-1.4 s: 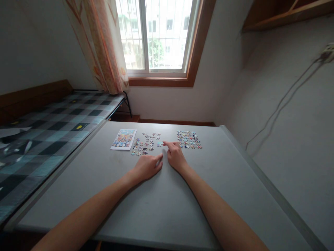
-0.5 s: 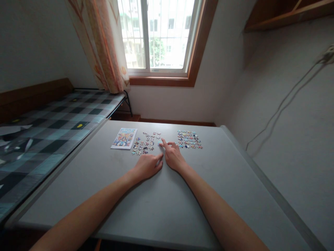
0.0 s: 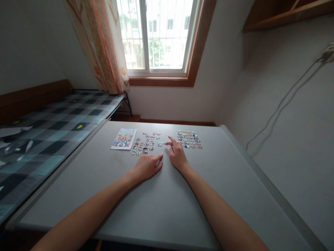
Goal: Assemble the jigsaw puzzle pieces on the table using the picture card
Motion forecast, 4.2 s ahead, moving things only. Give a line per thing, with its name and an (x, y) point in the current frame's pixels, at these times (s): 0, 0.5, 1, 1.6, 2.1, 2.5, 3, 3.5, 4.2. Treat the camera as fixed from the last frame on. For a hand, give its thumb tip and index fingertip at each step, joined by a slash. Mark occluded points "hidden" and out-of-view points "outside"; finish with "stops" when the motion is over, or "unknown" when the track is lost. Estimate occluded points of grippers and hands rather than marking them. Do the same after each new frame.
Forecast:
right hand: (172, 148)/(169, 135) (168, 150)/(164, 138) (171, 149)/(168, 137) (170, 149)/(168, 138) (171, 151)/(168, 155) stops

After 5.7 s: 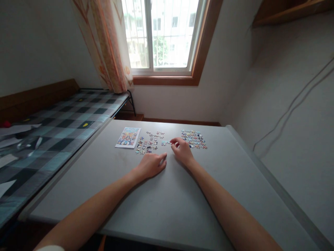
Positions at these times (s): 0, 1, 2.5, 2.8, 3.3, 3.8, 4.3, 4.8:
small light-blue jigsaw piece: (162, 137) (162, 136) (169, 150) (167, 152) (167, 153) (168, 154) (166, 151) (166, 152)
left hand: (166, 162)/(166, 156) (166, 162)/(166, 157) (163, 156)/(165, 148) (164, 156)/(166, 151) (164, 157)/(166, 152) (165, 157)/(165, 152) (164, 155)/(163, 150) (164, 155)/(163, 151)
right hand: (173, 145)/(170, 143) (163, 137)/(163, 137) (169, 151)/(170, 148) (168, 154)/(169, 151) (169, 153)/(169, 150) (169, 153)/(169, 150) (168, 152)/(168, 151) (168, 154)/(166, 153)

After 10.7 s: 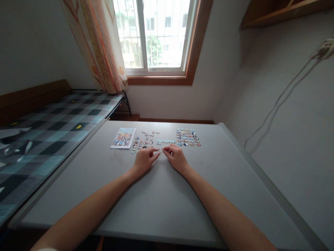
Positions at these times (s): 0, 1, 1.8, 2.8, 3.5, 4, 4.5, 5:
small light-blue jigsaw piece: (161, 150) (166, 159) (167, 158) (162, 153) (164, 155) (164, 154) (161, 150) (160, 151)
right hand: (164, 151)/(163, 152) (166, 153)/(167, 154) (167, 159)/(169, 157) (165, 152)/(163, 148) (164, 152)/(164, 150) (164, 151)/(164, 149) (163, 153)/(162, 151) (163, 153)/(162, 152)

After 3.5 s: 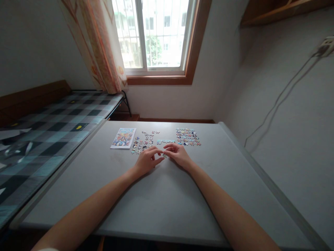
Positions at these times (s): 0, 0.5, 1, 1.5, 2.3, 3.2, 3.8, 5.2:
small light-blue jigsaw piece: (164, 155) (164, 153) (161, 150) (160, 150) (159, 145) stops
right hand: (164, 152)/(164, 149) (164, 150)/(164, 149) (163, 153)/(162, 150) (163, 153)/(162, 151) (161, 146)/(158, 145) (160, 146)/(159, 145) (161, 146)/(158, 145) (161, 147)/(157, 148)

